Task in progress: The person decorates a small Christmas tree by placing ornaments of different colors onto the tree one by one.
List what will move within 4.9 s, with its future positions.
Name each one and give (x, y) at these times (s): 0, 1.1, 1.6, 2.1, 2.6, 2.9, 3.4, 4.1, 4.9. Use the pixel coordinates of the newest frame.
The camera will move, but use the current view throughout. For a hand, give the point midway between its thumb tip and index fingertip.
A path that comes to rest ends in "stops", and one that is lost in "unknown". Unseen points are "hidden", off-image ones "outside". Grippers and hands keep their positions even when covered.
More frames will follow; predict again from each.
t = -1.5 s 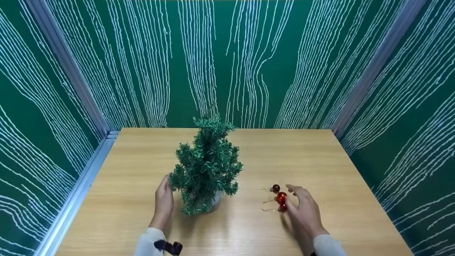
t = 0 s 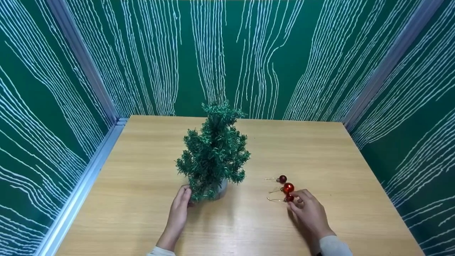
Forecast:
small dark red bauble: (289, 198) (289, 198) (291, 198) (291, 197) (292, 197) (291, 198) (290, 199) (284, 200) (279, 202)
right hand: (298, 197) (298, 197) (300, 197) (300, 195) (298, 195) (299, 197) (296, 196) (291, 198) (288, 201)

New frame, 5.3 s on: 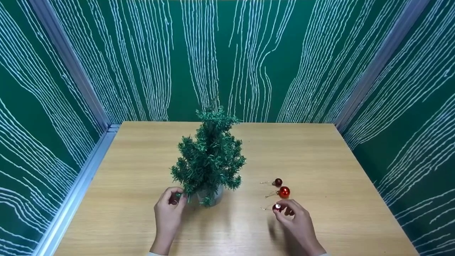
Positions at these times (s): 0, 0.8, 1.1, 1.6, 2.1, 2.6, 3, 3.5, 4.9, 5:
small dark red bauble: (277, 208) (275, 208) (275, 207) (274, 206) (272, 206) (270, 205) (269, 206) (267, 206) (260, 206) (260, 206)
left hand: (193, 193) (186, 189) (185, 189) (184, 187) (182, 185) (181, 185) (183, 182) (209, 177) (203, 174) (203, 175)
right hand: (285, 206) (283, 206) (283, 205) (282, 205) (280, 204) (278, 203) (277, 204) (274, 205) (268, 204) (268, 203)

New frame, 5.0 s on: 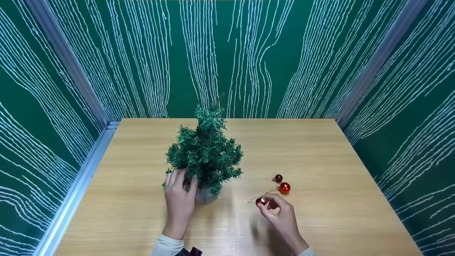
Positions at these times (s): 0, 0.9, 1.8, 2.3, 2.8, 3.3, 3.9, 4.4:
small dark red bauble: (260, 203) (257, 203) (254, 204) (252, 205) (249, 205) (245, 206) (244, 207) (242, 208)
left hand: (203, 172) (203, 176) (209, 185) (216, 193) (230, 198) (236, 200) (243, 203) (248, 203)
right hand: (268, 200) (265, 201) (262, 201) (259, 203) (257, 203) (253, 203) (253, 203) (250, 205)

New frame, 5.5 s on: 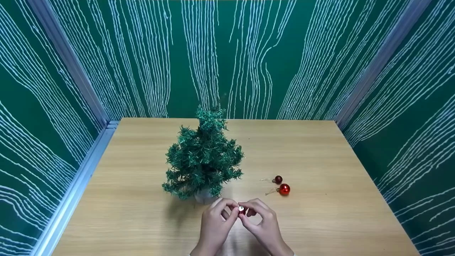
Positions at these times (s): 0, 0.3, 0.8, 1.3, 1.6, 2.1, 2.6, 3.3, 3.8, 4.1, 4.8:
small dark red bauble: (241, 210) (241, 212) (240, 214) (239, 216) (238, 218) (237, 220) (237, 222) (238, 221) (236, 216) (233, 215) (226, 207)
left hand: (247, 206) (247, 205) (246, 205) (246, 204) (246, 204) (248, 205) (249, 207) (248, 206) (245, 204) (242, 202) (231, 194)
right hand: (248, 208) (247, 209) (246, 213) (245, 215) (245, 217) (244, 217) (247, 209) (246, 208) (245, 204) (243, 202) (235, 194)

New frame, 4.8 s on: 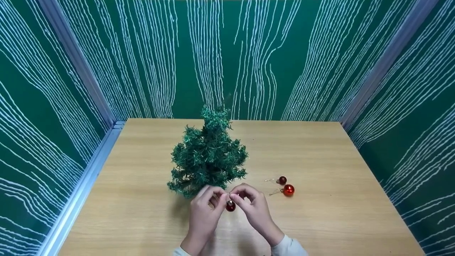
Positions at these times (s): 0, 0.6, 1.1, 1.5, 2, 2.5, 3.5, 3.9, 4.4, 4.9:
small dark red bauble: (230, 206) (227, 199) (225, 199) (225, 201) (225, 204) (220, 202) stops
left hand: (235, 193) (228, 184) (226, 185) (227, 189) (229, 192) (223, 192) (200, 193) (194, 193) (196, 193) (198, 195)
right hand: (239, 193) (236, 184) (236, 185) (235, 187) (236, 192) (237, 194) (279, 186) (293, 186) stops

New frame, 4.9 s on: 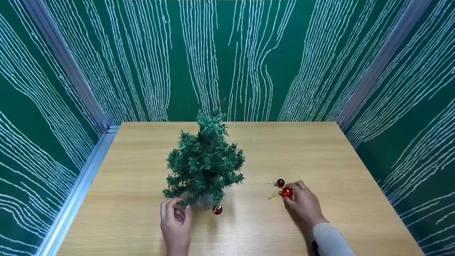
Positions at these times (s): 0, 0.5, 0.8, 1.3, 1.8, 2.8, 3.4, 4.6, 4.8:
larger shiny red bauble: (287, 193) (286, 192) (286, 193) (288, 193) (288, 195) (284, 192) (282, 193) (275, 200) (274, 200)
left hand: (195, 201) (194, 201) (194, 201) (195, 202) (195, 202) (192, 200) (187, 196) (182, 187) (182, 186)
right hand: (294, 191) (295, 191) (295, 191) (295, 191) (297, 192) (292, 190) (289, 190) (282, 198) (281, 199)

